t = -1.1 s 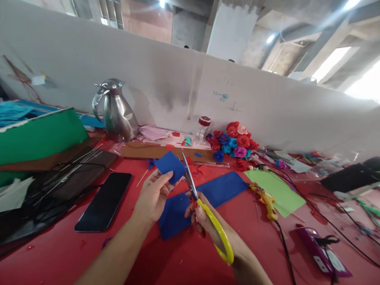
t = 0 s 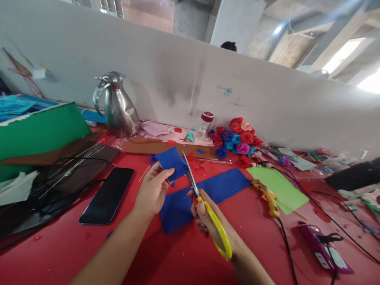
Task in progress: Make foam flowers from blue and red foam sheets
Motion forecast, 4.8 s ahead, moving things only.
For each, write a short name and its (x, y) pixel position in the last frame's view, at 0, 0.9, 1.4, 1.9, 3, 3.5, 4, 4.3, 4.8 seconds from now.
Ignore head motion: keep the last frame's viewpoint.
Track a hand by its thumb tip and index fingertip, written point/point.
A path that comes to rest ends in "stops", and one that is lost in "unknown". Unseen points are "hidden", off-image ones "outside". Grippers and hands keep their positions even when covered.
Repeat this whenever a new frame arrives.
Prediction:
scissors with yellow and red handles: (199, 199) (197, 200) (199, 198) hidden (196, 203) (195, 203) (196, 203) (196, 204) (193, 206)

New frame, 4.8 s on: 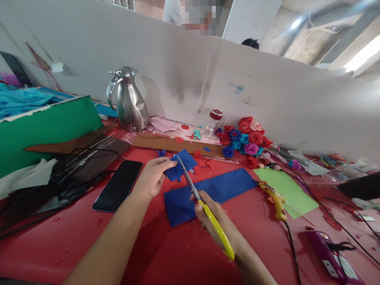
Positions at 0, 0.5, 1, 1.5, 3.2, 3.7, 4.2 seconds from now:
scissors with yellow and red handles: (199, 201) (200, 200) (200, 199) (201, 200) (204, 192) (225, 188) (234, 185)
small blue foam piece: (180, 164) (181, 164) (183, 164) (184, 164) (185, 176) (184, 175) (191, 172)
left hand: (179, 163)/(176, 164) (179, 161)/(177, 162) (183, 165)/(180, 164) (182, 166)/(179, 165) (176, 173)/(173, 173) (187, 179)/(186, 168) (189, 169)/(187, 167)

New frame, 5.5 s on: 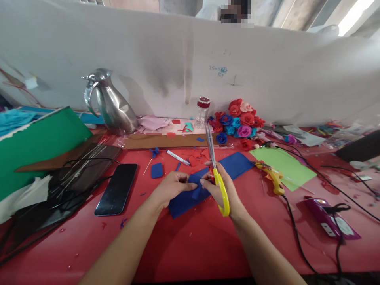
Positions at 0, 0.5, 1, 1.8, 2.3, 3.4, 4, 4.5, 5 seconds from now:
scissors with yellow and red handles: hidden (222, 165) (207, 177) (204, 181) (203, 182) (202, 184) (203, 182) (217, 172) (204, 178)
small blue foam piece: (195, 186) (183, 163) (184, 151) (181, 155) (180, 154) (176, 152) (179, 156) (184, 156) (183, 155)
left hand: (200, 186)/(191, 188) (186, 167)/(181, 165) (188, 152)/(183, 154) (189, 158)/(184, 159) (187, 155)/(182, 157) (181, 152)/(177, 151) (185, 155)/(181, 155) (191, 163)/(186, 158) (189, 155)/(185, 154)

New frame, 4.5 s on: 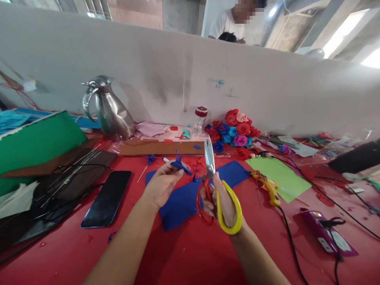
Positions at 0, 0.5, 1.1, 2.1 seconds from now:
scissors with yellow and red handles: (213, 183) (200, 188) (197, 191) (227, 177)
small blue foam piece: (180, 165) (179, 164) (175, 163) (204, 178)
left hand: (186, 172)/(182, 167) (185, 165)/(181, 163) (183, 167)/(177, 162) (199, 176)/(199, 174)
right hand: (212, 172)/(201, 180) (192, 196)/(193, 188) (191, 196)/(194, 184) (209, 181)/(216, 169)

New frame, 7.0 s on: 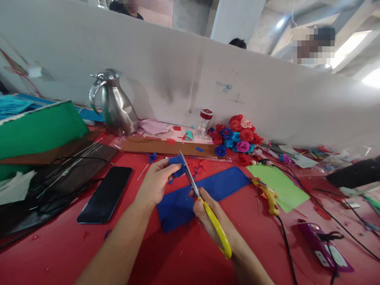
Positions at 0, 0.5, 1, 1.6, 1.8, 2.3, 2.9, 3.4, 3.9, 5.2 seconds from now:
scissors with yellow and red handles: (199, 199) (200, 198) (200, 197) (212, 191) (212, 190) (205, 184) (188, 151) (194, 155) stops
small blue foam piece: (177, 165) (177, 165) (179, 166) (183, 172) (184, 172) (151, 153) (175, 163) (188, 167) (193, 171) (217, 163)
left hand: (182, 166)/(180, 167) (183, 165)/(180, 166) (185, 166)/(183, 165) (187, 176)/(191, 171) (190, 177)/(191, 171) (154, 150)/(150, 164) (179, 161)/(173, 173) (192, 170)/(183, 172) (198, 176)/(191, 174) (174, 176)/(182, 174)

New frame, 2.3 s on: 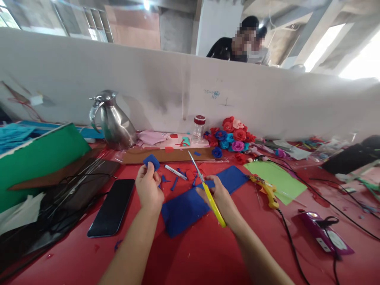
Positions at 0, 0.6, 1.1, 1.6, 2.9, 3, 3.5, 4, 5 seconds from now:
scissors with yellow and red handles: (204, 185) (186, 156) (192, 159) stops
small blue foam piece: (151, 162) (174, 169) (187, 172) (192, 175) (213, 165) (215, 165) (214, 165) (213, 166) (191, 177)
left hand: (153, 159)/(151, 173) (178, 167)/(173, 179) (191, 173)/(183, 177) (197, 179)/(190, 178) (175, 182)/(183, 179) (179, 182)/(186, 172) (187, 183)/(192, 184) (184, 175)/(181, 175) (193, 179)/(190, 177)
right hand: (196, 189)/(203, 181) (187, 158)/(185, 152) (205, 176)/(202, 177) (196, 180)/(195, 177) (215, 168)/(216, 169) (216, 167)/(217, 169) (216, 167)/(217, 169) (216, 167)/(216, 170) (193, 179)/(195, 180)

